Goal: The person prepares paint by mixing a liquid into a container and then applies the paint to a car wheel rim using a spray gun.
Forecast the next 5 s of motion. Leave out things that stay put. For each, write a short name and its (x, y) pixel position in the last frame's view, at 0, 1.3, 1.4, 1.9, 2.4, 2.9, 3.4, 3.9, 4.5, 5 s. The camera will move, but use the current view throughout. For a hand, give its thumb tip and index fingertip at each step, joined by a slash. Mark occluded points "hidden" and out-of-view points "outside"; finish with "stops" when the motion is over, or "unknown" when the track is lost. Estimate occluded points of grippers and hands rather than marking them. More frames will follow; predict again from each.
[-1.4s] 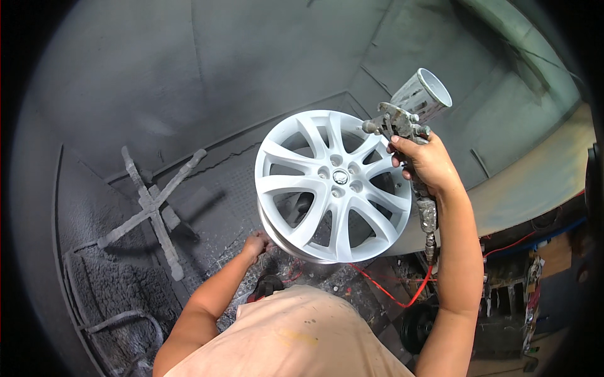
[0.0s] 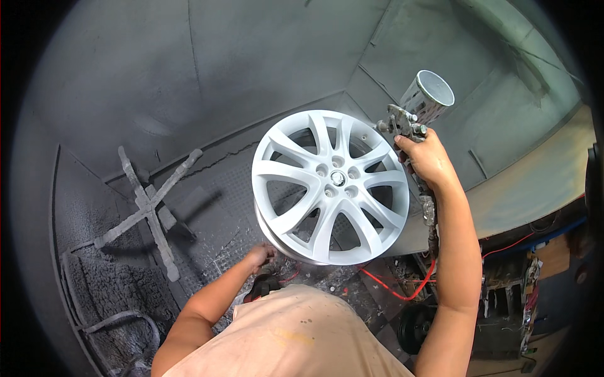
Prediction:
spray gun with paint cup: (412, 123) (403, 117) (403, 117) (403, 116) (405, 119) (410, 118) (420, 128) (466, 230) (452, 276) (448, 281)
white car wheel rim: (330, 187) (329, 186) (327, 186) (327, 185) (325, 184) (322, 182) (315, 179) (315, 180) (322, 182) (336, 182)
left hand: (273, 250)/(276, 248) (295, 268)/(297, 269) (284, 260)/(286, 260) (278, 252)/(280, 243) (304, 290)/(312, 288) (280, 269)/(288, 272) (242, 199)/(247, 200) (261, 227)/(264, 226) (342, 293)/(343, 294) (333, 280)/(334, 282)
right hand: (397, 139)/(396, 141) (386, 137)/(388, 140) (390, 135)/(390, 136) (385, 133)/(387, 139) (392, 137)/(393, 141) (393, 135)/(395, 140) (404, 141)/(404, 142) (454, 240)/(452, 245) (441, 292)/(439, 294) (440, 302)/(437, 298)

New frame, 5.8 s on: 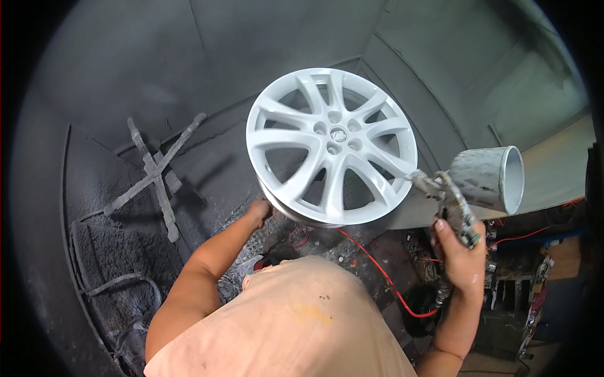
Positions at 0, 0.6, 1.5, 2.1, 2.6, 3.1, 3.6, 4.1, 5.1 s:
spray gun with paint cup: (459, 200) (460, 176) (446, 204) (466, 230) (447, 169) (408, 118) (424, 165) (454, 241) (439, 208)
left hand: (274, 204)/(278, 200) (268, 204)/(271, 194) (273, 202)/(277, 196) (274, 203)/(282, 207) (307, 228)/(311, 228) (298, 227)/(302, 226) (296, 226)/(299, 228) (289, 226)/(293, 226) (261, 259)/(260, 257)
right hand: (438, 225)/(437, 216) (442, 206)/(443, 201) (430, 234)/(430, 229) (449, 251)/(449, 247) (431, 200)/(427, 182) (397, 146)/(395, 144) (406, 192)/(405, 195) (439, 263)/(442, 252) (415, 216)/(418, 209)

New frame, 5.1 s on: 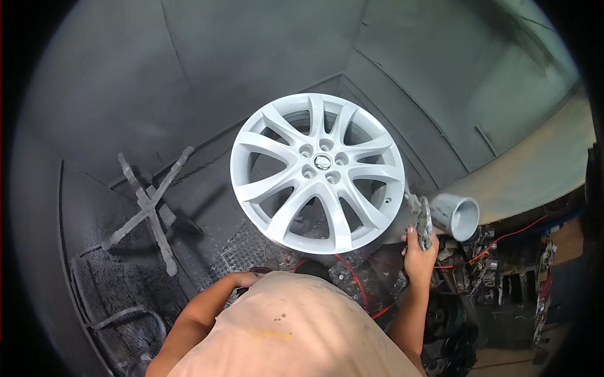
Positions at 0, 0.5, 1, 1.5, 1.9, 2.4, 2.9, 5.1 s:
spray gun with paint cup: (430, 219) (393, 273) (346, 304) (284, 359) outside outside (123, 364) outside
left hand: (264, 286)/(263, 284) (279, 324)/(278, 324) (284, 354)/(280, 355) outside outside outside outside (335, 333)/(326, 331)
right hand: (409, 229)/(411, 222) (377, 287)/(382, 277) (344, 313)/(339, 303) (291, 339)/(290, 334) (178, 375)/(177, 374) (123, 361)/(130, 360) (114, 346)/(118, 340) (388, 306)/(387, 304)

